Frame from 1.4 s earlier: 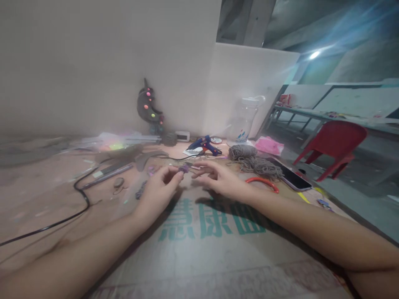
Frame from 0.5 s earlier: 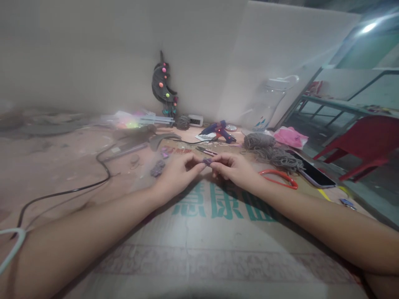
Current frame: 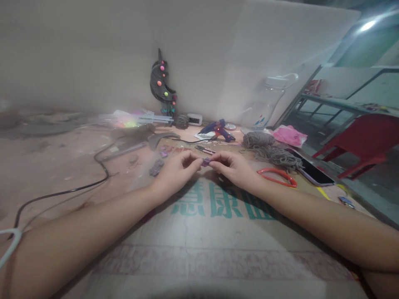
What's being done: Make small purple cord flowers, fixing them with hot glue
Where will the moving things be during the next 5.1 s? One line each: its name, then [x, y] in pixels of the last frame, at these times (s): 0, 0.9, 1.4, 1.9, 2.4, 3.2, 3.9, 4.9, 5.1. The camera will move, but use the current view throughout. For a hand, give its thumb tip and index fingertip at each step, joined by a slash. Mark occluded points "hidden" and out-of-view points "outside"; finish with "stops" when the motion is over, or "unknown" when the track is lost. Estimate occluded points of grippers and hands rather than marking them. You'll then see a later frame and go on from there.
right hand: [209, 164]/[208, 164] [211, 169]/[211, 156] [210, 167]/[208, 155] [213, 161]/[213, 166] [211, 161]/[212, 169] [212, 162]/[208, 161] [214, 162]/[211, 164] [212, 165]/[209, 157] [213, 162]/[211, 163]

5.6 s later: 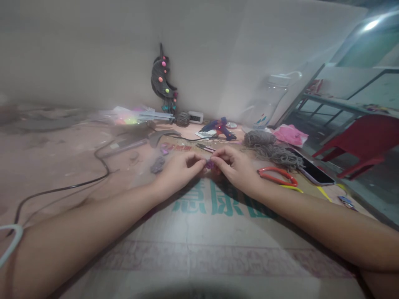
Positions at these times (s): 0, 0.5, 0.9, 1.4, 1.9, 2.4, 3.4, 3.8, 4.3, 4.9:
left hand: [206, 162]/[206, 168] [212, 166]/[211, 166] [208, 163]/[209, 170] [205, 161]/[207, 166] [206, 161]/[207, 166] [209, 162]/[208, 165] [200, 154]/[203, 154] [207, 158]/[206, 162] [207, 161]/[205, 164] [208, 161]/[204, 167]

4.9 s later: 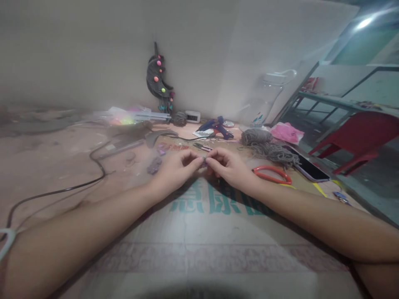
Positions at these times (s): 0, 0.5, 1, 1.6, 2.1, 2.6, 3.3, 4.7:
pink thread snips: [203, 147] [203, 147] [203, 147] [203, 147] [203, 147] [204, 142] [211, 166] [209, 163]
left hand: [205, 160]/[201, 166] [196, 151]/[200, 157] [198, 155]/[197, 166] [202, 158]/[203, 164] [201, 158]/[198, 165] [200, 156]/[196, 164] stops
right hand: [205, 160]/[206, 163] [207, 156]/[209, 159] [208, 154]/[210, 157] [208, 157]/[207, 160] [218, 138]/[215, 136] [210, 144]/[208, 146] [214, 171]/[215, 163] [215, 170]/[215, 161]

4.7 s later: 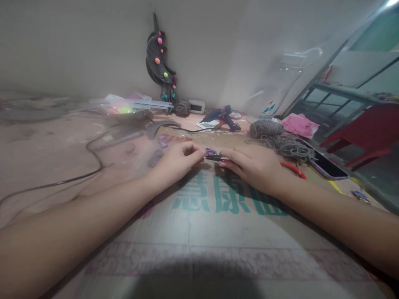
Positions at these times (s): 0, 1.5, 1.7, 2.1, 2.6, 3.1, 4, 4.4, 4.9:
pink thread snips: [219, 158] [218, 158] [218, 158] [218, 158] [218, 159] [220, 159] [221, 160] [224, 160] [223, 186]

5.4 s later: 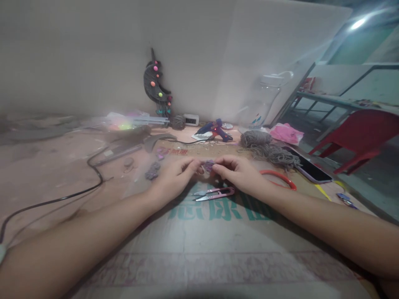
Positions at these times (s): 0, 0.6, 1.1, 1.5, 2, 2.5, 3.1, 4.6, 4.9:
small purple cord flower: [208, 166] [205, 165] [203, 159] [191, 150] [193, 152] [197, 156] stops
blue hot glue gun: [213, 129] [213, 129] [213, 129] [213, 129] [213, 129] [218, 126] [226, 122] [231, 164] [231, 164]
left hand: [202, 163]/[205, 169] [203, 168]/[200, 172] [202, 163]/[199, 166] [194, 153]/[192, 157] [196, 153]/[192, 158] [197, 157]/[195, 162] stops
right hand: [212, 168]/[211, 172] [209, 172]/[211, 177] [219, 158]/[217, 156] [235, 184]/[236, 175] [238, 169]/[238, 168] unknown

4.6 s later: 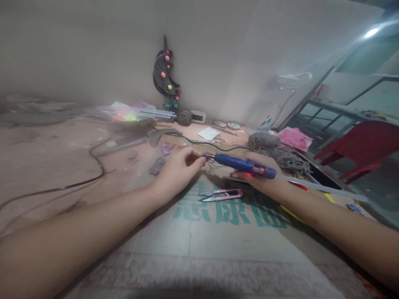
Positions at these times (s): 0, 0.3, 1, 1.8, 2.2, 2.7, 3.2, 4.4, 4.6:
blue hot glue gun: [243, 165] [243, 166] [244, 164] [245, 164] [245, 164] [245, 164] [245, 164] [256, 112] [231, 116]
right hand: [231, 174]/[238, 170] [230, 173]/[236, 171] [231, 173]/[237, 170] [231, 171]/[240, 170] [232, 169]/[237, 168] [232, 171]/[237, 168] [231, 170]/[237, 168] [244, 122]/[243, 128] [227, 124]/[229, 126]

